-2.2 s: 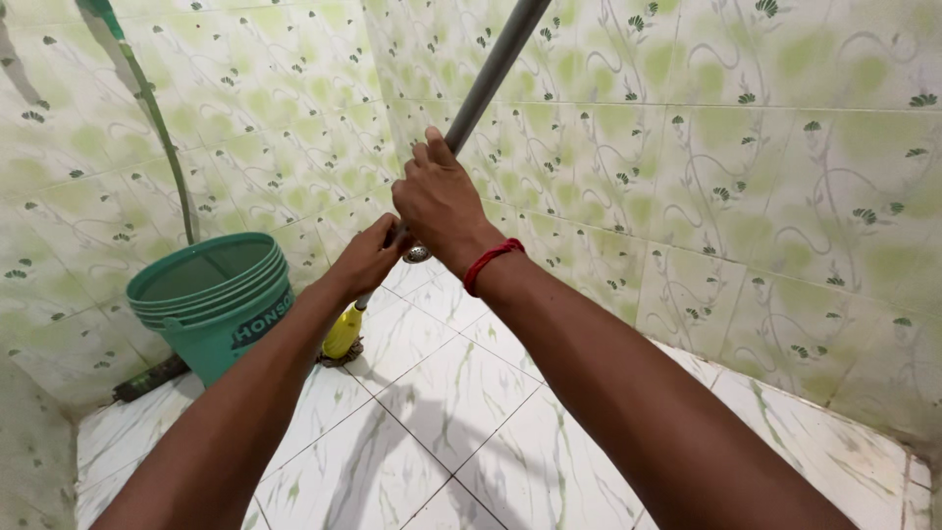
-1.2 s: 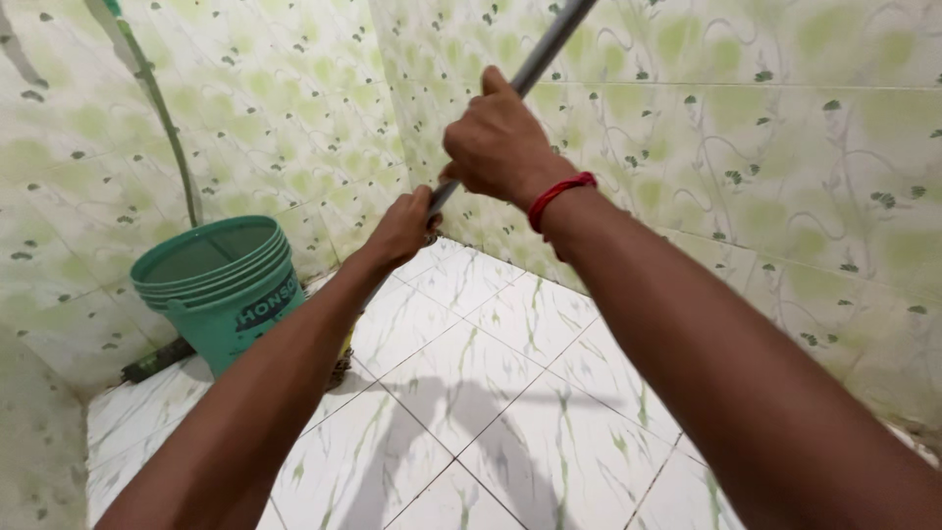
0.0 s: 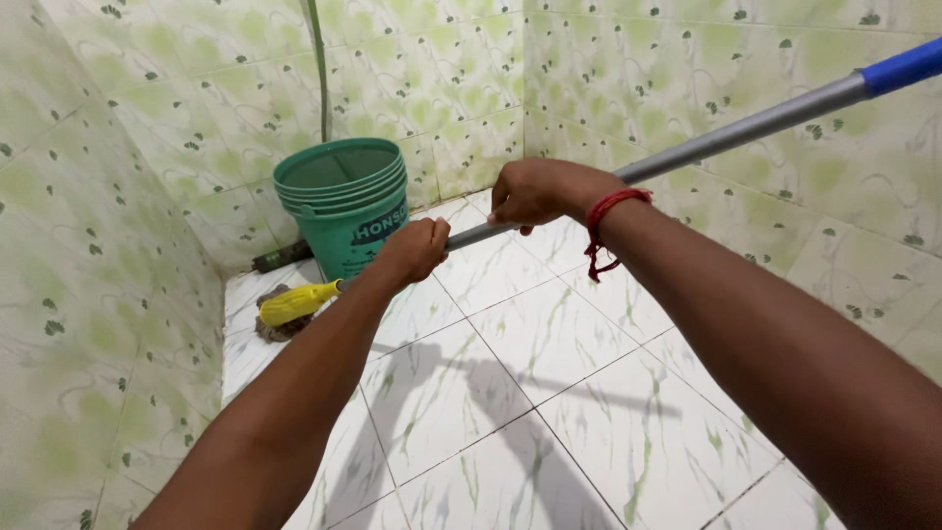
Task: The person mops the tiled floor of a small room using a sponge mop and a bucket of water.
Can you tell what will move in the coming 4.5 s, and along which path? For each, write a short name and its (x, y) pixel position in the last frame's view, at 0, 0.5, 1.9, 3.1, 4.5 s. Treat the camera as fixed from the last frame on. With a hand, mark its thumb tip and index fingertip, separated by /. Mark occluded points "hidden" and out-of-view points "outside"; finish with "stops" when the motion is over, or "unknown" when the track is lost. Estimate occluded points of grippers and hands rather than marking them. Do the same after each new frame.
string mop with grey pole, yellow head and blue grip: (447, 243) (410, 244) (313, 251) (314, 258) (462, 255)
left hand: (445, 253)/(438, 239) (412, 253)/(405, 236) (289, 239)/(296, 241) (289, 249)/(301, 251) (435, 251)/(439, 257)
right hand: (493, 217)/(512, 227) (478, 227)/(474, 227) (358, 248)/(358, 248) (372, 268)/(376, 273) (585, 215)/(594, 215)

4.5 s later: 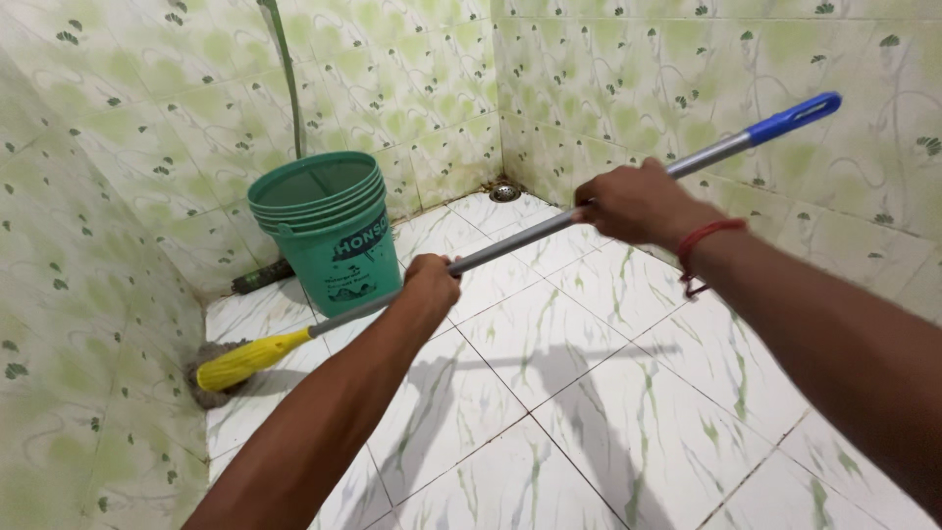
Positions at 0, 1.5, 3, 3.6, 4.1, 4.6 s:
string mop with grey pole, yellow head and blue grip: (453, 268) (596, 259) (610, 257) (608, 271) (658, 267) (724, 244)
left hand: (425, 266)/(429, 271) (616, 262)/(585, 267) (611, 270)/(585, 272) (610, 289)/(588, 295) (652, 284)/(639, 288) (713, 256)/(709, 246)
right hand: (576, 221)/(585, 221) (797, 209)/(853, 198) (686, 250)/(705, 244) (677, 244)/(690, 240) (739, 249)/(771, 250) (827, 239)/(877, 239)

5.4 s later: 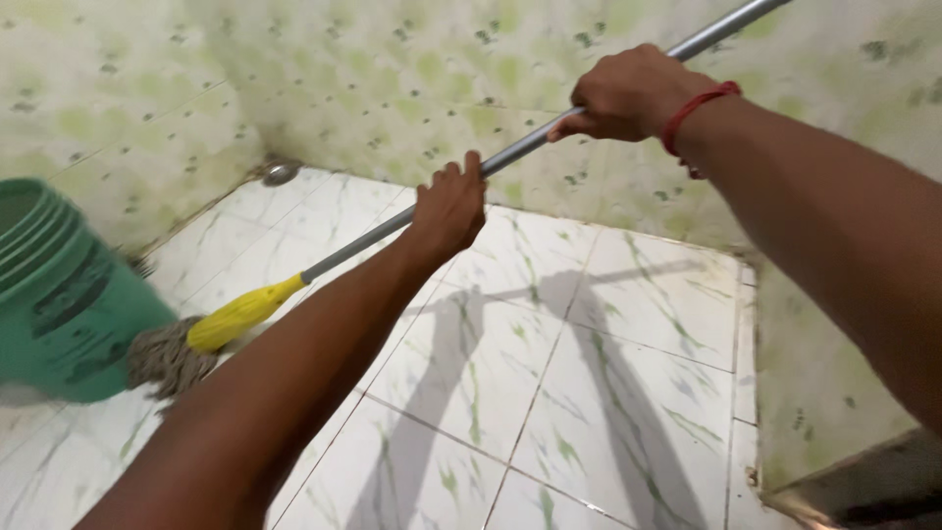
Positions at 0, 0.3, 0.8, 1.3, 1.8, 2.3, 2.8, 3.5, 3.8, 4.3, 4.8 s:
string mop with grey pole, yellow head and blue grip: (480, 169) (507, 170) (533, 181) (426, 205) (416, 200) (485, 191) (495, 202) (408, 225) (400, 215) (349, 175) (386, 130)
left hand: (487, 193)/(473, 166) (502, 186)/(497, 177) (517, 193)/(518, 187) (409, 223)/(408, 219) (402, 198)/(399, 209) (509, 189)/(488, 200) (514, 192)/(502, 221) (421, 214)/(414, 229) (413, 199)/(403, 210) (336, 158)/(335, 178) (367, 128)/(370, 144)
right hand: (556, 140)/(612, 123) (596, 133)/(653, 119) (609, 164)/(668, 157) (478, 207)/(513, 212) (452, 198)/(486, 200) (563, 172)/(605, 194) (568, 190)/(611, 218) (482, 224)/(450, 204) (527, 194)/(490, 202) (406, 179)/(400, 180) (452, 52)/(431, 77)

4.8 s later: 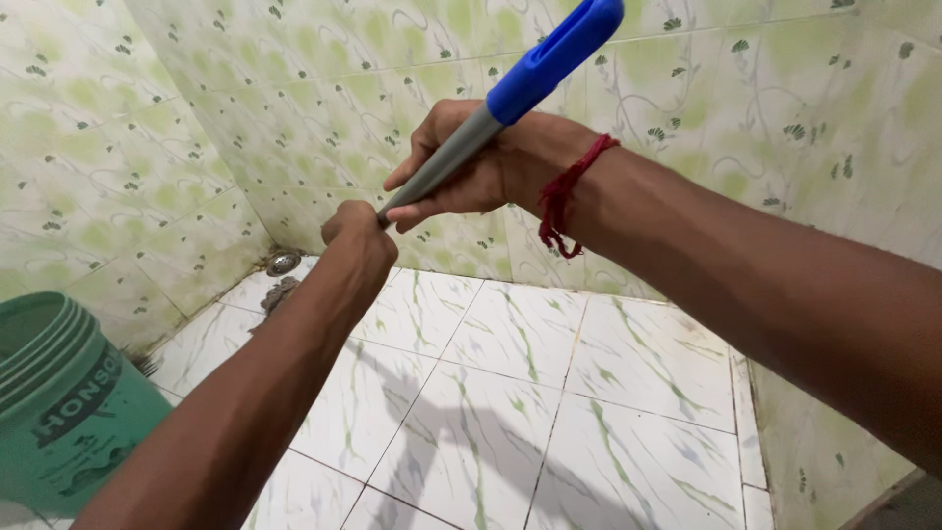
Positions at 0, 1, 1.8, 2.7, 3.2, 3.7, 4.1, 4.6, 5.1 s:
string mop with grey pole, yellow head and blue grip: (371, 224) (415, 302) (447, 276) (448, 296) (454, 297) (436, 312) (415, 317) (395, 314) (389, 317)
left hand: (360, 218)/(365, 231) (420, 293)/(416, 303) (460, 291)/(455, 276) (465, 305)/(457, 306) (476, 305)/(463, 301) (458, 318)/(446, 316) (433, 321)/(423, 321) (413, 318)/(404, 319) (407, 328)/(406, 320)
right hand: (409, 166)/(394, 186) (450, 319)/(459, 325) (497, 285)/(526, 279) (508, 291)/(545, 282) (516, 292)/(553, 281) (492, 310)/(524, 303) (461, 316)/(496, 315) (433, 317)/(465, 318) (420, 325)/(453, 333)

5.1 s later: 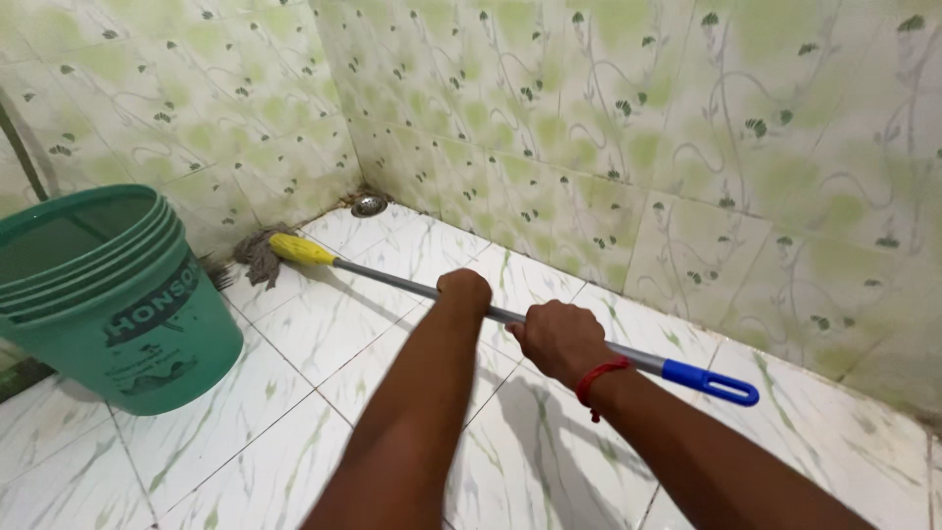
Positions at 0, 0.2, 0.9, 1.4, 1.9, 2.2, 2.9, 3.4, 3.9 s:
string mop with grey pole, yellow head and blue grip: (468, 303) (470, 302) (466, 294) (485, 289) (523, 281) (537, 283) (595, 275) (642, 268) (684, 268)
left hand: (481, 317)/(479, 307) (484, 315)/(478, 310) (476, 308)/(473, 294) (495, 301)/(494, 285) (531, 292)/(532, 279) (546, 292)/(548, 280) (601, 289)/(602, 274) (645, 281)/(651, 268) (692, 277)/(694, 266)
right hand: (510, 329)/(546, 349) (511, 328)/(547, 344) (512, 322)/(553, 341) (527, 317)/(561, 334) (566, 309)/(593, 337) (584, 308)/(615, 337) (657, 299)/(696, 327) (732, 288)/(781, 318) (824, 293)/(898, 325)

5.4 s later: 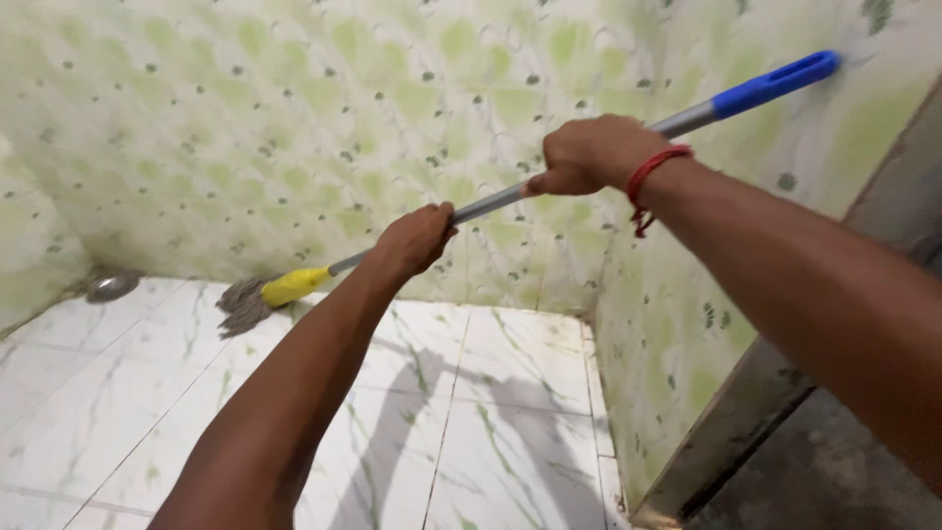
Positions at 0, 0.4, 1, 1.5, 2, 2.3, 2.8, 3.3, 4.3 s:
string mop with grey pole, yellow head and blue grip: (433, 225) (397, 246) (358, 266) (350, 268) (331, 270) (322, 273) (315, 274) (313, 279) (294, 301)
left hand: (453, 231)/(442, 224) (421, 252)/(415, 245) (389, 277)/(373, 261) (382, 282)/(365, 264) (366, 285)/(348, 265) (360, 287)/(341, 265) (353, 289)/(337, 266) (348, 290)/(332, 271) (314, 305)/(314, 303)
right hand: (528, 194)/(582, 187) (497, 230)/(539, 224) (452, 257)/(493, 252) (448, 255)/(494, 251) (430, 255)/(473, 248) (421, 255)/(465, 248) (416, 258)/(459, 251) (411, 259)/(456, 250) (399, 269)/(444, 254)

